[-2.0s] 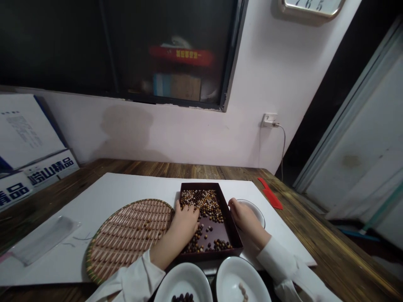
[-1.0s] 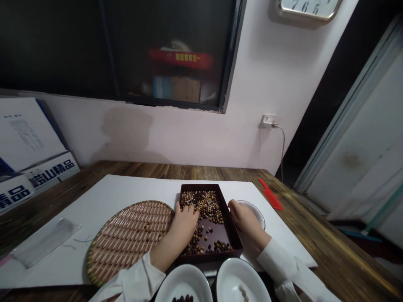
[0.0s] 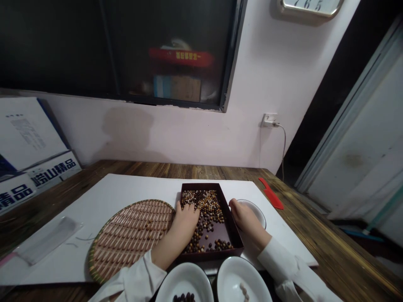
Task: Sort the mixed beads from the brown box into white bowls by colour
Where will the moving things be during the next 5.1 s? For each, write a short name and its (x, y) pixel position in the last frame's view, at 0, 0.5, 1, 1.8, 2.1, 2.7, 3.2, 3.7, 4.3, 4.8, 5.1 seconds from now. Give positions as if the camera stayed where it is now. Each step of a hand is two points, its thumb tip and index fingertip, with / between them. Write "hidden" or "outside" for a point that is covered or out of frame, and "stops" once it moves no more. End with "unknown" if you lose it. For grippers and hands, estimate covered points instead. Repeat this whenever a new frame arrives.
left hand: (195, 216)/(196, 214) (194, 215)/(196, 215) (193, 217)/(196, 216) (193, 217)/(196, 216) (192, 217)/(197, 214) (183, 213)/(193, 204) (189, 212)/(192, 209) (200, 213)/(194, 222) (199, 213)/(194, 221) (215, 226)/(208, 235) (219, 225)/(203, 239)

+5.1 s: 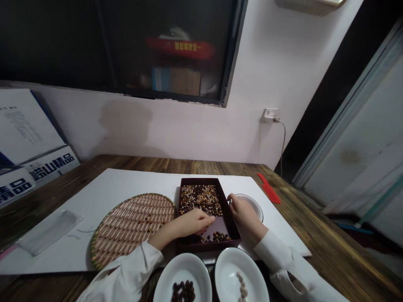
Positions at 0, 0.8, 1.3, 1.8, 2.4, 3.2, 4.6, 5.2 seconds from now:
left hand: (218, 218)/(202, 231) (220, 244)/(199, 254) (220, 261)/(204, 265) (217, 274)/(206, 272) (217, 272)/(208, 273) (221, 266)/(207, 275) (217, 226)/(219, 219) (207, 225)/(210, 211)

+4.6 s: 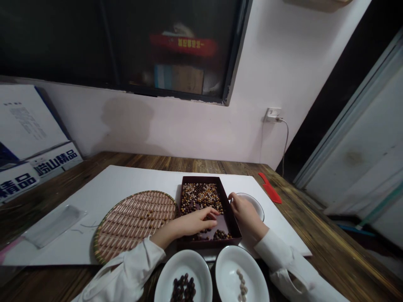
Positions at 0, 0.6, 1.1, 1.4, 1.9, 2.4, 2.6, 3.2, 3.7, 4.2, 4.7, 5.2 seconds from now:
left hand: (218, 224)/(220, 217) (208, 223)/(210, 209) (207, 223)/(207, 211) (204, 222)/(207, 215) (205, 221)/(209, 223) (207, 224)/(209, 225) (205, 225)/(209, 226) (207, 222)/(208, 222) (204, 218)/(207, 217) unknown

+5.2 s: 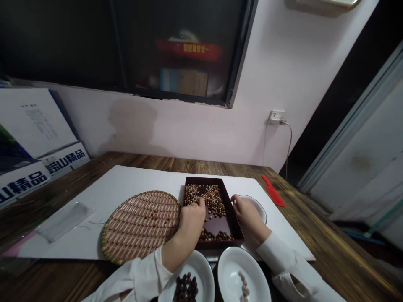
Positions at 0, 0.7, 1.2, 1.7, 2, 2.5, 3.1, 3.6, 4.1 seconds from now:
left hand: (195, 207)/(198, 202) (187, 202)/(189, 201) (185, 200)/(186, 199) (181, 201)/(183, 201) (181, 202)/(182, 201) (181, 202)/(182, 201) (182, 202)/(182, 203) (194, 205)/(200, 200) (211, 217)/(210, 220)

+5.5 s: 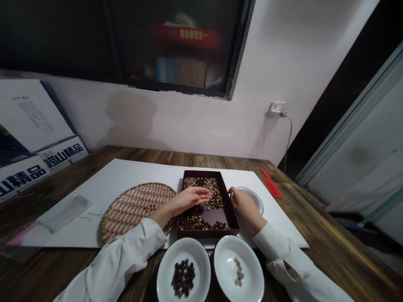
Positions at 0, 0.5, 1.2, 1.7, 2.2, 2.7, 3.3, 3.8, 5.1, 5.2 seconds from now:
left hand: (203, 200)/(210, 192) (207, 191)/(209, 189) (210, 191)/(206, 199) (212, 195)/(209, 199) (212, 196)/(208, 196) (214, 201)/(210, 204) (215, 211)/(210, 210) (213, 212)/(211, 207) (213, 207)/(214, 208) (213, 209)/(214, 209)
right hand: (232, 197)/(228, 196) (234, 194)/(229, 193) (232, 192)/(229, 192) (230, 191)/(230, 194) (227, 192)/(225, 195) (213, 212)/(209, 210) (211, 210)/(213, 211) (213, 208)/(212, 208) (236, 200)/(231, 201) (237, 201)/(232, 201)

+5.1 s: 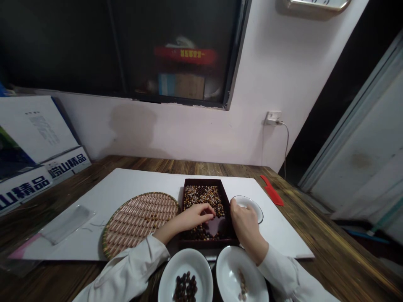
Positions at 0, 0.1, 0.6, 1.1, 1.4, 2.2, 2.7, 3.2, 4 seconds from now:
left hand: (215, 216)/(215, 217) (214, 218)/(215, 218) (214, 219)/(216, 219) (214, 220)/(216, 221) (214, 221)/(216, 222) (215, 222)/(216, 223) (215, 222)/(216, 223) (213, 220)/(215, 221) (209, 225)/(211, 216)

